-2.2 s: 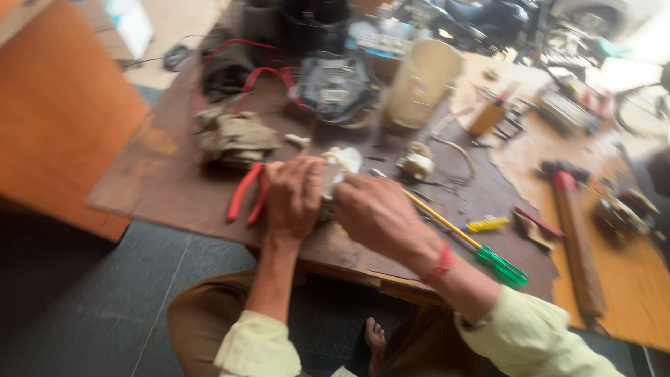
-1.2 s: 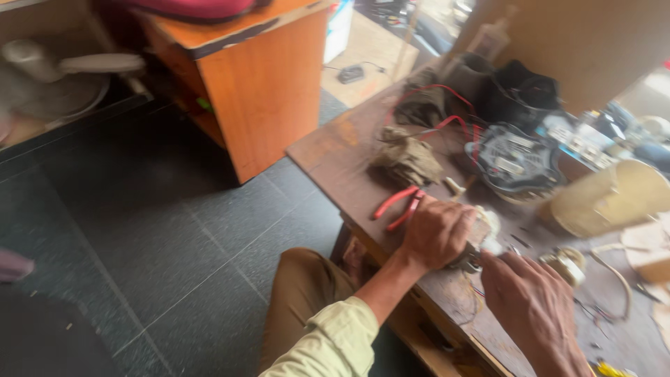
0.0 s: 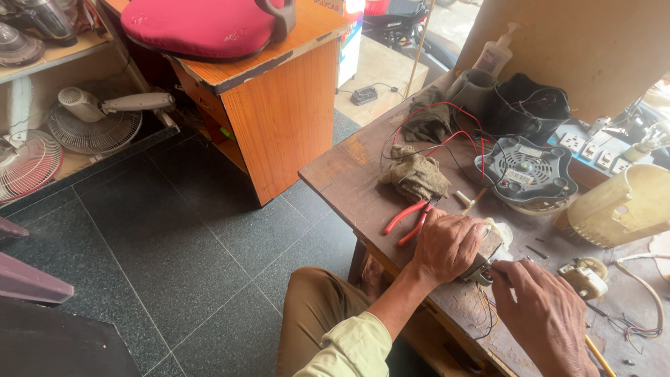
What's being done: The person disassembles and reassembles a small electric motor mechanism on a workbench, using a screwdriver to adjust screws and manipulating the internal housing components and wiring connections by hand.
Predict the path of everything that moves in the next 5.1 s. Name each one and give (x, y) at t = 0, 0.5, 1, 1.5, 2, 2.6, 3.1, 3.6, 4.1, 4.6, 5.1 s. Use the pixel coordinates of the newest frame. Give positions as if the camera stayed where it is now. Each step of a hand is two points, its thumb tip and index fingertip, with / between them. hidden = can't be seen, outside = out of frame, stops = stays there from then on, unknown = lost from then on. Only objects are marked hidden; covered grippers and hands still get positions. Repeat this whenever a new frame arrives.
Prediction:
electric motor body with copper windings and white gearbox: (485, 247) (487, 247) (493, 243) (492, 242) (492, 240) (484, 244) (476, 241) (478, 245) (483, 243) (469, 235) (463, 239)
grey metal motor end cover: (490, 266) (486, 268) (493, 263) (490, 263) (492, 259) (495, 261) (487, 256) (490, 259) (489, 260) (481, 250) (481, 247)
left hand: (480, 228)/(485, 225) (480, 229)/(484, 225) (486, 228)/(487, 223) (487, 228)/(487, 226) (487, 225)/(487, 223) (475, 236)/(477, 228) (472, 219)/(479, 217) (474, 220)/(482, 217) (487, 228)/(488, 217) (472, 223)/(473, 214) (442, 214)/(468, 210)
right hand: (493, 275)/(499, 270) (498, 277)/(504, 269) (507, 275)/(513, 264) (507, 273)/(511, 262) (501, 267)/(510, 261) (509, 283)/(513, 285) (572, 272)/(574, 272) (514, 269)/(522, 249) (464, 278)/(499, 242) (459, 269)/(488, 230) (470, 278)/(489, 227)

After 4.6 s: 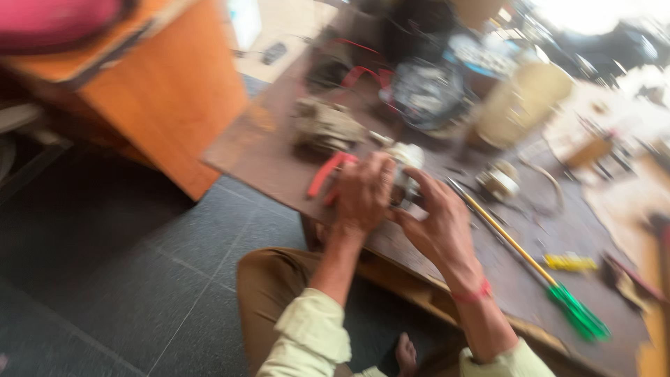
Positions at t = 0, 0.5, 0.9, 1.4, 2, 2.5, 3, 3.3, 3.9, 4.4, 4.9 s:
electric motor body with copper windings and white gearbox: (393, 178) (385, 185) (411, 191) (425, 205) (424, 204) (420, 202) (420, 200) (415, 195) (417, 200) stops
grey metal motor end cover: (406, 188) (388, 193) (431, 204) (452, 217) (451, 212) (444, 208) (452, 214) (434, 210) (426, 213) (436, 215) (432, 218)
left hand: (391, 166)/(392, 156) (358, 166)/(382, 154) (389, 171)/(414, 161) (408, 186)/(430, 177) (398, 186)/(420, 173) (392, 184)/(413, 170) (400, 185)/(419, 171) (393, 177)/(413, 157) (397, 179)/(421, 165) (404, 187)/(417, 170) (401, 186)/(421, 166)
right hand: (391, 214)/(405, 168) (396, 222)/(399, 166) (427, 232)/(435, 174) (444, 255)/(449, 195) (474, 269)/(486, 230) (478, 280)/(480, 261) (437, 243)/(434, 179) (429, 245)/(434, 178) (434, 247)/(437, 190) (440, 225)/(451, 193) (440, 231)/(445, 197)

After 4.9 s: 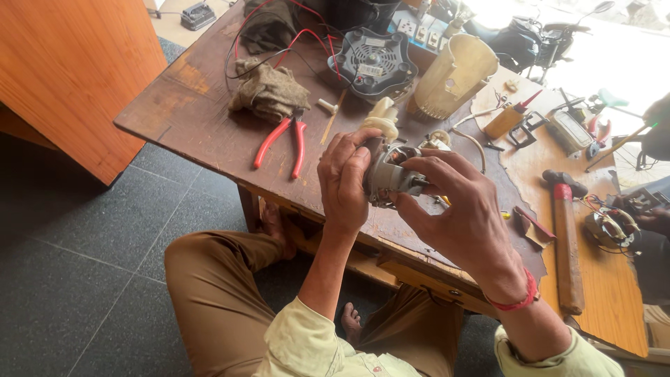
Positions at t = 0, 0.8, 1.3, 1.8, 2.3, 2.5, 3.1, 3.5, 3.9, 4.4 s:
electric motor body with copper windings and white gearbox: (375, 171) (374, 163) (338, 148) (338, 161) (317, 158) (309, 158) (325, 165) (335, 164) (336, 169) (323, 172)
grey metal motor end cover: (398, 176) (395, 167) (539, 149) (464, 189) (376, 172) (366, 175) stops
left hand: (359, 153)/(377, 133) (359, 146)/(378, 126) (308, 130)/(324, 112) (306, 136)/(327, 119) (282, 137)/(301, 115) (273, 139)/(293, 115) (291, 146)/(313, 124) (298, 140)/(319, 128) (302, 143)/(323, 130) (286, 137)/(323, 132)
right hand: (398, 196)/(403, 162) (401, 192)/(402, 151) (551, 185)/(564, 155) (447, 201)/(472, 176) (375, 183)/(369, 158) (379, 180)/(376, 154) (351, 211)/(354, 177) (358, 189)/(354, 180) (382, 191)/(373, 181) (363, 209)/(358, 140)

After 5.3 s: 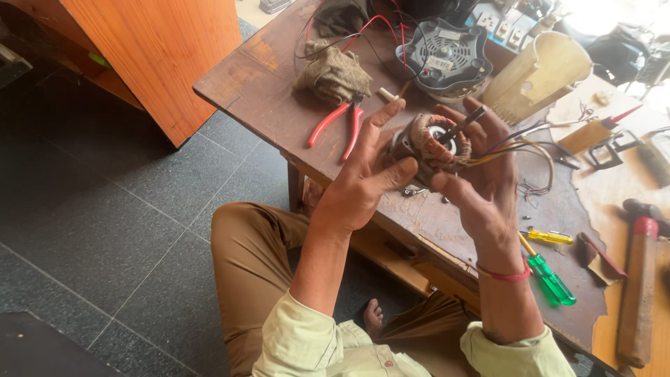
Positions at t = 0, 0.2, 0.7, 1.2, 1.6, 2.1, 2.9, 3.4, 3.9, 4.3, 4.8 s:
electric motor body with copper windings and white gearbox: (429, 147) (435, 150) (421, 143) (351, 133) (359, 136) (353, 139) (358, 144) (364, 141) (380, 148) (384, 148) (385, 141)
grey metal motor end cover: (415, 186) (415, 186) (415, 186) (415, 186) (415, 186) (415, 186) (409, 159) (509, 144) (534, 152) (516, 143) (511, 143)
left hand: (410, 159)/(399, 100) (418, 184)/(401, 107) (411, 167)/(407, 112) (340, 156)/(334, 99) (346, 167)/(338, 105) (340, 166)/(334, 102) (343, 172)/(337, 108) (352, 170)/(344, 100) (375, 173)/(359, 107) (380, 175)/(365, 107) (389, 164)/(365, 103)
right hand: (431, 180)/(471, 100) (428, 189)/(467, 113) (405, 194)/(463, 74) (421, 177)/(402, 139) (417, 187)/(414, 152) (423, 192)/(414, 134) (396, 184)/(413, 111) (544, 173)/(511, 125) (496, 192)/(607, 149) (545, 164)/(545, 122) (504, 174)/(543, 142)

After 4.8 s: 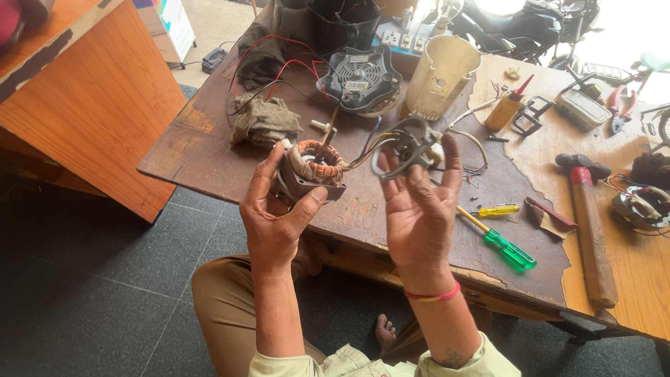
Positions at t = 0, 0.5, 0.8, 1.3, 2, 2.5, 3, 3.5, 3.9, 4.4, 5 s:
electric motor body with copper windings and white gearbox: (312, 172) (322, 182) (323, 185) (327, 180) (331, 188) (341, 187) (360, 192) (368, 194) (368, 192) (357, 191) (343, 193)
grey metal motor end cover: (406, 149) (406, 148) (418, 150) (407, 156) (411, 164) (403, 179) (412, 186) (414, 194) (417, 191) (398, 190) (390, 186)
left hand: (320, 192)/(286, 144) (333, 209)/(304, 154) (334, 210)/(309, 155) (342, 204)/(310, 152) (343, 215)/(316, 158) (353, 215)/(330, 159) (367, 222)/(353, 163) (370, 226)/(360, 164) (374, 227)/(364, 164) (366, 222)/(351, 161) (367, 219)/(321, 155)
right hand: (416, 174)/(449, 136) (416, 174)/(451, 100) (424, 181)/(461, 90) (429, 180)/(441, 133) (436, 193)/(443, 134) (421, 208)/(445, 141) (410, 224)/(459, 144) (418, 229)/(452, 147) (423, 227)/(460, 150) (408, 218)/(412, 187) (415, 198)/(416, 179)

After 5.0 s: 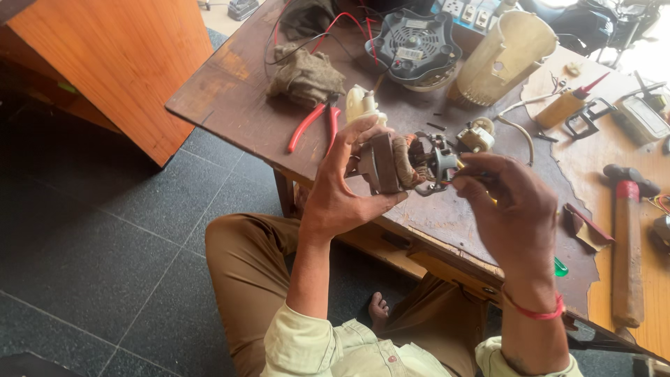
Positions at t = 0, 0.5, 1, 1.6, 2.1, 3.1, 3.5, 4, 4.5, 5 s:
electric motor body with copper windings and white gearbox: (387, 162) (390, 158) (376, 148) (390, 171) (398, 173) (420, 180) (426, 180) (422, 180) (438, 178) (434, 182)
grey metal motor end cover: (438, 163) (437, 162) (422, 140) (450, 170) (463, 176) (477, 175) (492, 187) (489, 179) (497, 173) (480, 179)
left hand: (406, 195)/(373, 115) (403, 195)/(376, 116) (384, 186)/(362, 112) (398, 216)/(385, 130) (405, 216)/(395, 135) (420, 224)/(422, 143) (428, 220)/(428, 141) (433, 218)/(429, 142) (437, 210)/(442, 139) (438, 213)/(438, 147)
right hand: (461, 181)/(467, 161) (451, 178)/(453, 168) (471, 147)/(472, 136) (437, 223)/(497, 96) (454, 228)/(477, 129) (475, 221)/(483, 136) (492, 233)/(499, 138) (491, 224)/(494, 144) (508, 221)/(501, 147) (471, 225)/(490, 151)

